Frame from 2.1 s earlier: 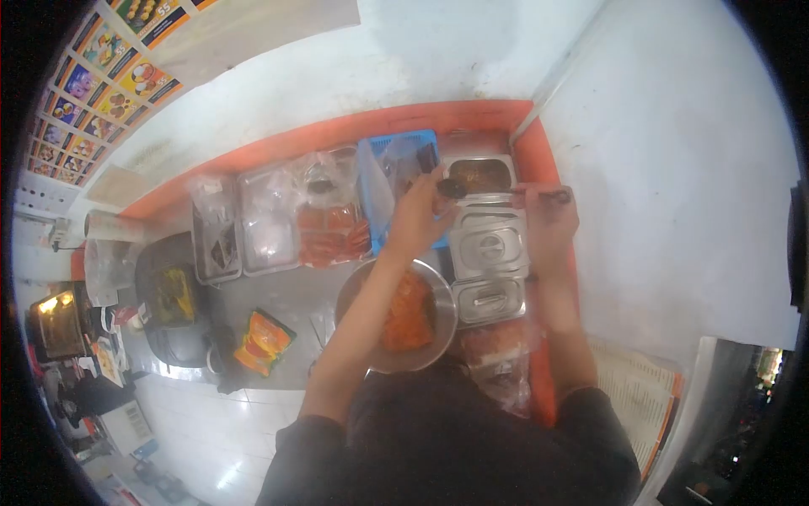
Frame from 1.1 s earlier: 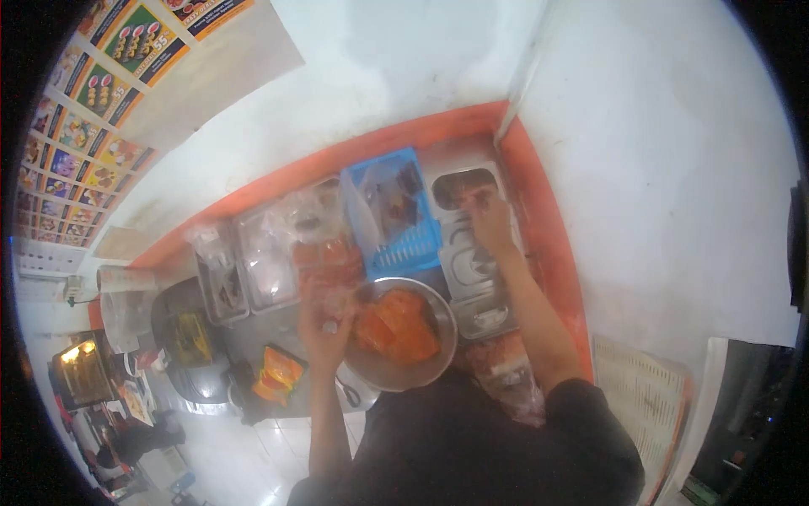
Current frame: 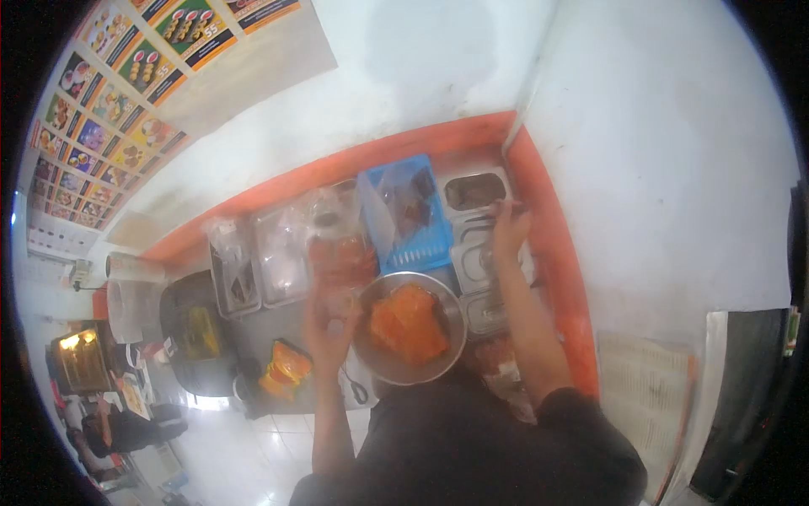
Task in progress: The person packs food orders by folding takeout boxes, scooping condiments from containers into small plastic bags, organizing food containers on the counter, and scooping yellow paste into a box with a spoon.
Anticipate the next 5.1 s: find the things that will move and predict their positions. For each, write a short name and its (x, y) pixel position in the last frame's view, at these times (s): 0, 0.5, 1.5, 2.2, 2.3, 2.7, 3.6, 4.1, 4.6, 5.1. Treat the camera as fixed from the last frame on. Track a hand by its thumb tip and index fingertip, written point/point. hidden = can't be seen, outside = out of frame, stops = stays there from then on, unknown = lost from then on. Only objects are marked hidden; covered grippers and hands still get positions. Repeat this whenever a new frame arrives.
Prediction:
black long-handled ladle: (506, 206) hidden hidden (278, 372) (260, 390) (252, 420) (350, 423) (360, 439) (355, 455) (351, 450)
small clear condiment bag: (335, 307) (335, 318) (314, 357) (258, 455) (252, 458) (236, 463) (317, 463) (325, 461) (332, 451) (335, 427)
left hand: (358, 312)/(321, 277) (356, 314)/(321, 282) (339, 362)/(302, 341) (271, 454)/(228, 443) (264, 456)/(222, 445) (253, 465)/(211, 454) (332, 460)/(274, 455) (342, 458)/(286, 450) (348, 448)/(294, 439) (351, 426)/(296, 411)
right hand: (508, 203)/(509, 203) (499, 200)/(501, 200) (476, 242)/(486, 222) (289, 367)/(286, 352) (266, 387)/(263, 373) (251, 417)/(247, 404) (370, 414)/(363, 394) (375, 434)/(367, 416) (366, 453)/(358, 438) (359, 448)/(353, 439)

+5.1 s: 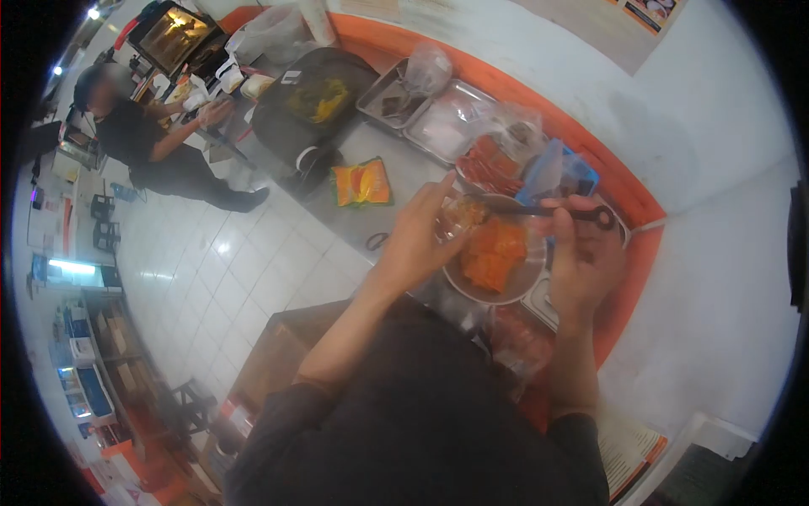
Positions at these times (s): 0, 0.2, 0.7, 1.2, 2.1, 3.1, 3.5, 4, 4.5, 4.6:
black long-handled ladle: (541, 211) (545, 206) (579, 204) (595, 216) (611, 224) hidden hidden hidden hidden hidden
small clear condiment bag: (459, 218) (468, 213) (494, 207) (510, 203) (533, 203) (531, 210) (426, 175) (270, 158) (201, 182) (197, 182)
left hand: (465, 233)/(457, 172) (473, 226)/(468, 166) (499, 216)/(501, 160) (523, 213)/(527, 159) (545, 219)/(550, 166) (553, 216)/(559, 130) (392, 158)/(373, 102) (222, 158)/(218, 138) (168, 180)/(164, 167) (165, 183)/(161, 172)
right hand: (561, 211)/(568, 200) (564, 209)/(569, 199) (598, 213)/(602, 204) (610, 224)/(616, 218) (634, 238)/(635, 234) (566, 219)/(570, 189) (434, 161)/(436, 146) (241, 151)/(244, 149) (170, 174)/(171, 170) (165, 176)/(167, 173)

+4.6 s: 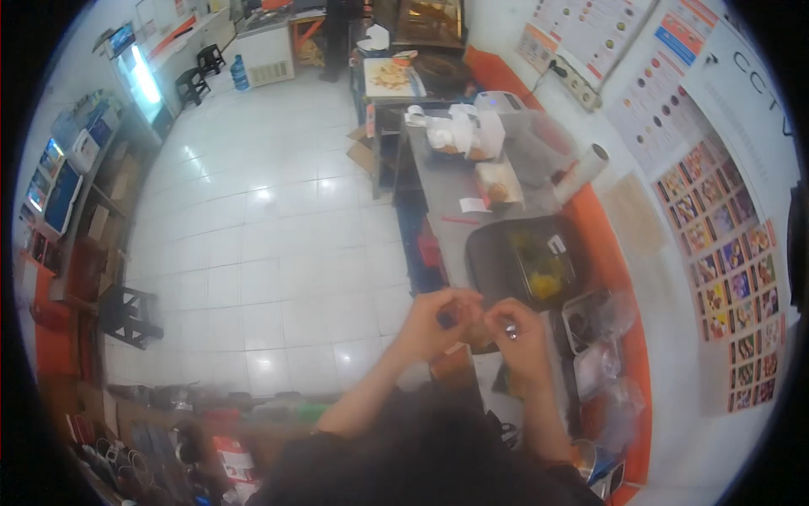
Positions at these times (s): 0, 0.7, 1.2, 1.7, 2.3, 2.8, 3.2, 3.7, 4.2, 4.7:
small clear condiment bag: (479, 329) (450, 191) (502, 179) (499, 190) (499, 190) (499, 190) (499, 190) (499, 190) hidden hidden
white paper order slip: (473, 205) (473, 205) (473, 205) (473, 205) (477, 201) (477, 201) (479, 200) (476, 189) hidden hidden
left hand: (473, 319)/(478, 297) (425, 202)/(426, 178) (345, 223)/(353, 224) (373, 177)/(383, 182) (450, 195)/(466, 197) (446, 195)/(462, 198) (445, 194)/(462, 197) (454, 182)/(470, 180) (474, 170)/(490, 158) (477, 172)/(495, 168)
right hand: (488, 321)/(492, 317) (469, 186)/(472, 188) (507, 169)/(509, 168) (457, 215)/(469, 217) (478, 191)/(479, 195) (478, 196)/(479, 198) (472, 199)/(470, 200) (473, 202)/(485, 197) (503, 186)/(515, 177) (481, 199)/(495, 200)

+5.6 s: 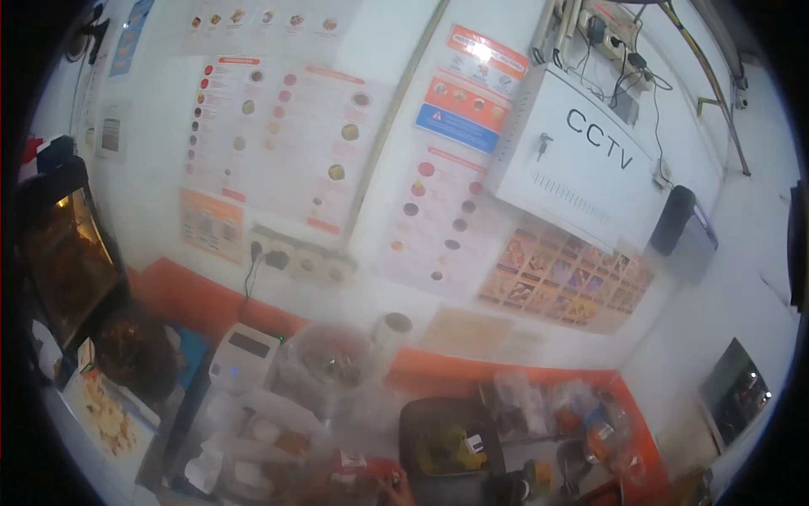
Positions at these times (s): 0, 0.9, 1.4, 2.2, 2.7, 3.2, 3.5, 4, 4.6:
left hand: (351, 491)/(339, 456) (337, 487)/(343, 465) (342, 492)/(348, 473) (366, 491)/(372, 472) (361, 490)/(369, 472) (371, 490)/(370, 465) (362, 488)/(370, 460) (371, 468)/(373, 454) (352, 474)/(354, 463)
right hand: (384, 482)/(395, 462) (382, 496)/(388, 475) (382, 493)/(382, 485) (381, 492)/(382, 484) (384, 491)/(384, 482) (381, 497)/(383, 486) (381, 500)/(379, 488) (383, 505)/(380, 490) (376, 494)/(377, 486)

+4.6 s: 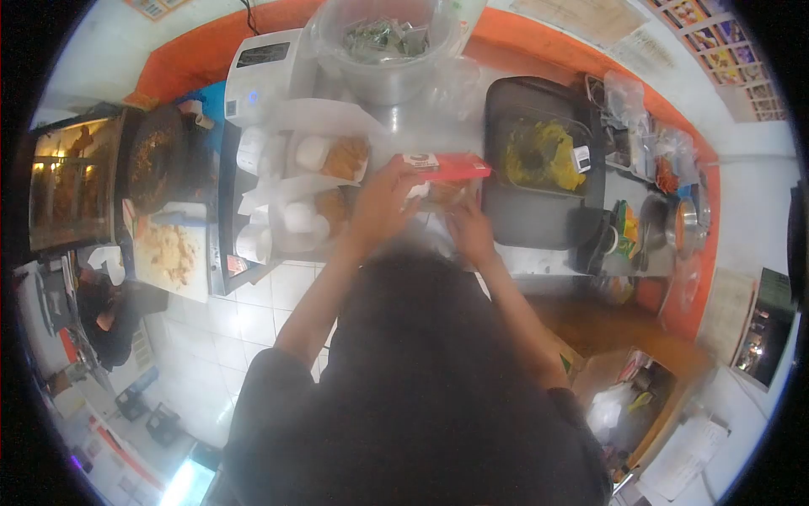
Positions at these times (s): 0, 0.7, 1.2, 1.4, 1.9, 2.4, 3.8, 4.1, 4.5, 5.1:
left hand: (416, 198)/(418, 178) (419, 200)/(420, 193) (408, 200)/(407, 195) (409, 208)/(415, 201) (407, 214)/(412, 199) (419, 203)/(416, 172) (516, 253)/(510, 251) (518, 281)/(515, 277) (479, 346)/(470, 342) (470, 345)/(459, 337)
right hand: (450, 218)/(451, 207) (453, 198)/(455, 195) (447, 203)/(450, 196) (445, 199)/(448, 190) (485, 199)/(484, 194) (483, 184)/(491, 152) (641, 250)/(634, 253) (653, 228)/(650, 227) (643, 169)/(643, 166) (650, 162)/(649, 158)

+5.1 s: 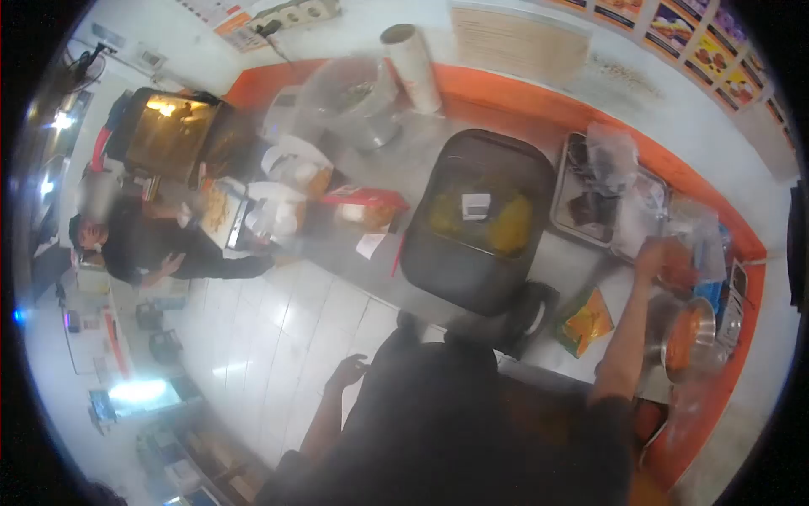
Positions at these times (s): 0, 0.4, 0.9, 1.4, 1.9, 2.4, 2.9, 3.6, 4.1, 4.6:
dark translucent hinged food cover: (479, 220) (479, 220) (479, 220) (479, 218) (487, 190) (488, 169) (499, 95) stops
yellow paste spoon: hidden hidden hidden hidden hidden hidden (464, 210) (495, 237) (490, 229) (483, 220)
small empty clear plastic bag: (652, 234) (656, 242) (638, 240) (459, 318) (454, 284) (461, 268) (424, 257) hidden hidden hidden
left hand: (368, 366)/(365, 356) (373, 340)/(371, 329) (378, 334)/(378, 324) (399, 265)/(404, 268) (410, 239)/(413, 241) (409, 223)/(412, 224) (418, 260)/(429, 245) (412, 245)/(409, 237) (408, 247)/(411, 224) (409, 247)/(413, 216)
right hand: (648, 243)/(650, 238) (657, 245)/(659, 242) (625, 252)/(630, 247) (473, 310)/(469, 308) (470, 278)/(469, 279) (479, 262)/(481, 260) (477, 223)/(480, 219) (490, 255)/(494, 245) (481, 248)/(484, 241) (472, 239)/(474, 234)

